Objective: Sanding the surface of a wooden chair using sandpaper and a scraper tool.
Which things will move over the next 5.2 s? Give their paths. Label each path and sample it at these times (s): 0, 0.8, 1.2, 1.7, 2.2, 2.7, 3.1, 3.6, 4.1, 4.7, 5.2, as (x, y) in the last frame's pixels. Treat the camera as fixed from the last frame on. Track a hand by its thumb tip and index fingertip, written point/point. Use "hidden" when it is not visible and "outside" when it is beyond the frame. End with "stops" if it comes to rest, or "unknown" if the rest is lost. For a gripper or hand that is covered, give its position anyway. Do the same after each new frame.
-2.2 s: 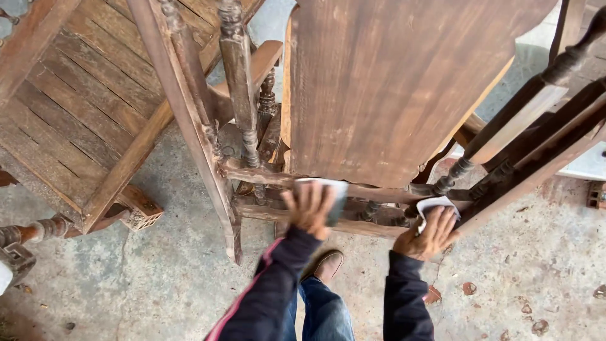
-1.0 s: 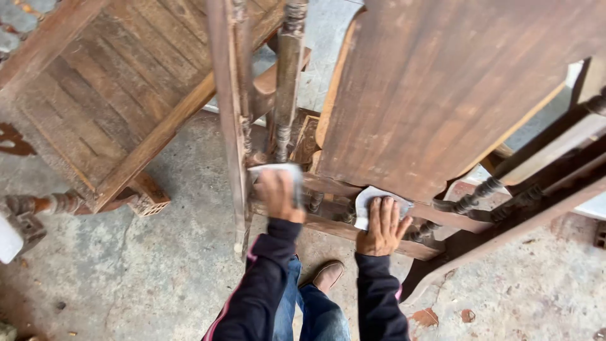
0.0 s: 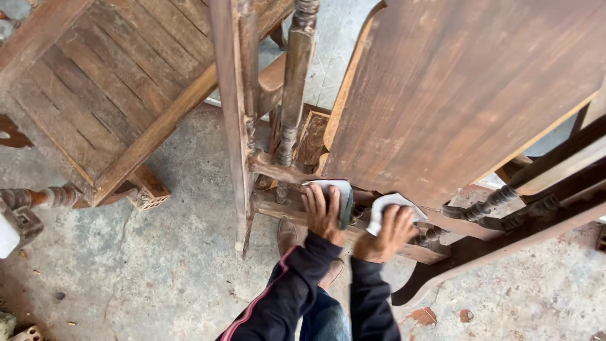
folded grey-green sandpaper: (331, 197) (294, 171) (282, 169) (285, 176) (305, 171) (282, 169) (309, 193) (319, 189) (363, 206) (363, 191) (396, 99)
folded grey-white sandpaper: (394, 212) (442, 222) (482, 232) (477, 226) (446, 216) (499, 240) (403, 219) (435, 221) (417, 222) (426, 199) (493, 94)
left hand: (342, 209)/(328, 188) (320, 176)/(285, 168) (307, 172)/(273, 169) (307, 175)/(271, 175) (322, 173)/(283, 168) (304, 170)/(269, 170) (310, 210)/(317, 186) (313, 201)/(338, 189) (350, 222)/(377, 207) (357, 202)/(381, 185) (374, 129)/(420, 95)
right hand: (396, 217)/(405, 208) (409, 223)/(433, 215) (439, 244)/(463, 230) (429, 235)/(455, 225) (435, 247)/(463, 235) (461, 252)/(490, 242) (399, 227)/(390, 210) (431, 238)/(414, 215) (415, 237)/(400, 215) (425, 209)/(421, 183) (470, 136)/(487, 81)

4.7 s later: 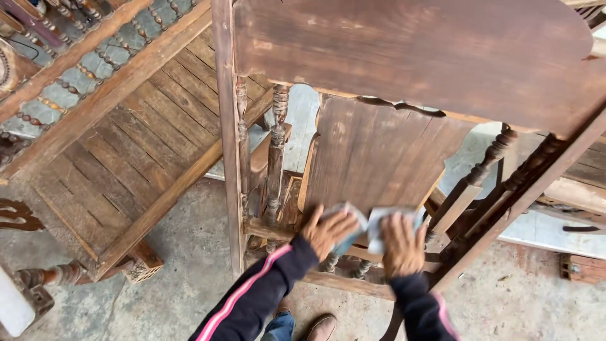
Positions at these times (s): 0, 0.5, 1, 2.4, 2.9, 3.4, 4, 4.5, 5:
folded grey-green sandpaper: (343, 225) (356, 153) (345, 155) (381, 174) (385, 137) (339, 220) stops
folded grey-white sandpaper: (393, 228) (421, 149) (404, 166) (424, 192) (438, 153) (427, 159) (417, 203) (404, 220) (394, 221)
left hand: (339, 235)/(357, 219) (343, 175)/(373, 150) (337, 179)/(361, 154) (374, 195)/(393, 163) (376, 170)/(394, 131) (332, 231)/(349, 210) stops
right hand: (394, 236)/(387, 215) (412, 178)/(413, 141) (399, 189)/(396, 156) (424, 210)/(420, 182) (435, 179)/(427, 148) (424, 188)/(423, 156) (417, 209)/(415, 184) (405, 226)/(400, 200) (395, 226)/(390, 202)

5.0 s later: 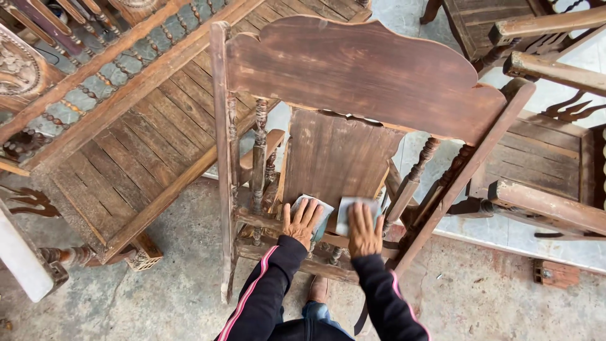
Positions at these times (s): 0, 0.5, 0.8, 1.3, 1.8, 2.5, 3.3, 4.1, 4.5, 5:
folded grey-green sandpaper: (312, 215) (311, 216) (309, 217) (308, 216) (309, 220) (308, 218) (306, 216) (305, 221) (271, 232) (261, 228)
folded grey-white sandpaper: (358, 216) (358, 211) (388, 151) (383, 156) (379, 164) (362, 207) (364, 190) (346, 194) (339, 147) (305, 147)
left hand: (308, 225)/(321, 206) (307, 227)/(320, 207) (307, 226)/(319, 208) (306, 228)/(318, 207) (303, 230)/(318, 211) (303, 229)/(317, 210) (299, 226)/(314, 207) (302, 237)/(311, 213) (264, 243)/(277, 224) (258, 239)/(268, 220)
right hand: (359, 221)/(354, 199) (358, 217)/(355, 196) (382, 179)/(385, 148) (381, 179)/(380, 150) (381, 184)/(378, 155) (364, 216)/(358, 193) (363, 209)/(360, 181) (347, 207)/(341, 186) (343, 171)/(327, 144) (306, 167)/(293, 143)

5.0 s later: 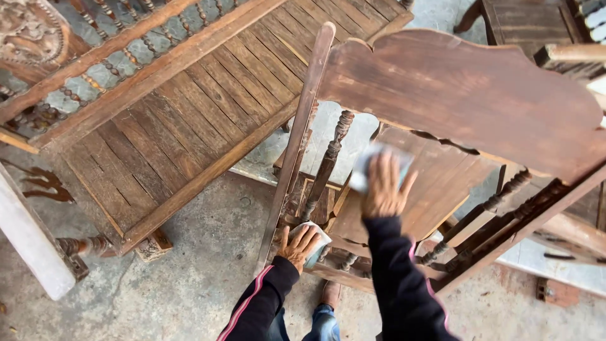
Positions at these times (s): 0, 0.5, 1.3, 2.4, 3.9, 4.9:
folded grey-white sandpaper: (381, 168) (352, 200) (379, 154) (400, 162) (390, 152) (353, 229)
right hand: (377, 188)/(371, 163) (354, 207)/(345, 184) (374, 176)/(372, 142) (397, 190)/(396, 157) (389, 179)/(384, 147) (359, 239)/(350, 220)

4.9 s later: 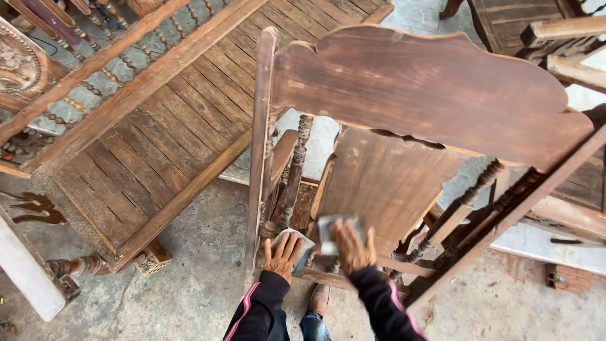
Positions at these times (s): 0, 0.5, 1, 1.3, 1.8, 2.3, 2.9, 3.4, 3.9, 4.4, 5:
folded grey-green sandpaper: (294, 247) (295, 250) (295, 251) (294, 251) (294, 248) (292, 248) (293, 247) (288, 248) (289, 245) (293, 249) (246, 239)
folded grey-white sandpaper: (339, 233) (349, 251) (392, 213) (420, 201) (386, 261) (390, 253) (381, 224) (391, 160) (367, 154) (329, 220) (332, 221)
left hand: (289, 262)/(301, 239) (289, 260)/(303, 240) (292, 265)/(303, 242) (291, 263)/(302, 240) (290, 262)/(302, 239) (288, 260)/(300, 238) (289, 259)/(301, 237) (285, 259)/(296, 238) (284, 258)/(295, 237) (290, 259)/(299, 240) (252, 251)/(241, 232)
right hand: (346, 243)/(334, 223) (353, 259)/(343, 239) (391, 231)/(392, 203) (414, 222)/(419, 193) (384, 270)/(383, 248) (385, 256)/(394, 236) (375, 237)/(385, 211) (377, 188)/(389, 154) (360, 176)/(361, 149) (328, 239)/(328, 211) (344, 224)/(330, 212)

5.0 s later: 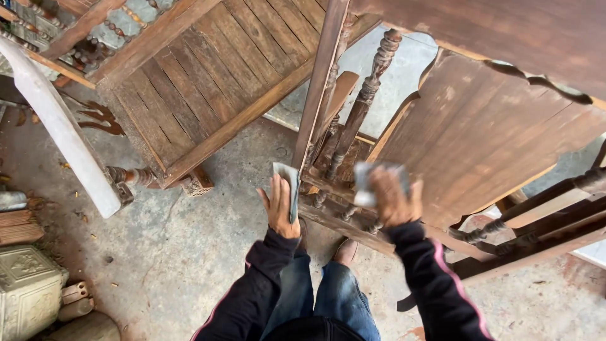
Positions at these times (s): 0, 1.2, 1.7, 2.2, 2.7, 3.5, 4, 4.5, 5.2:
folded grey-green sandpaper: (287, 188) (288, 167) (288, 166) (289, 168) (290, 166) (290, 166) (280, 173) stops
folded grey-white sandpaper: (379, 184) (328, 189) (327, 196) (334, 198) (335, 192) (361, 199) (449, 234) (494, 252) (413, 223)
left hand: (291, 201)/(282, 180) (292, 166)/(291, 152) (292, 165)/(292, 151) (293, 165)/(292, 153) (292, 167)/(292, 154) (297, 170)/(290, 152) (303, 171)/(281, 155) stops
right hand: (391, 189)/(379, 174) (352, 193)/(330, 180) (345, 206)/(329, 192) (355, 206)/(334, 191) (345, 202)/(329, 185) (367, 216)/(360, 195) (421, 230)/(457, 234) (465, 241)/(496, 251) (399, 221)/(436, 227)

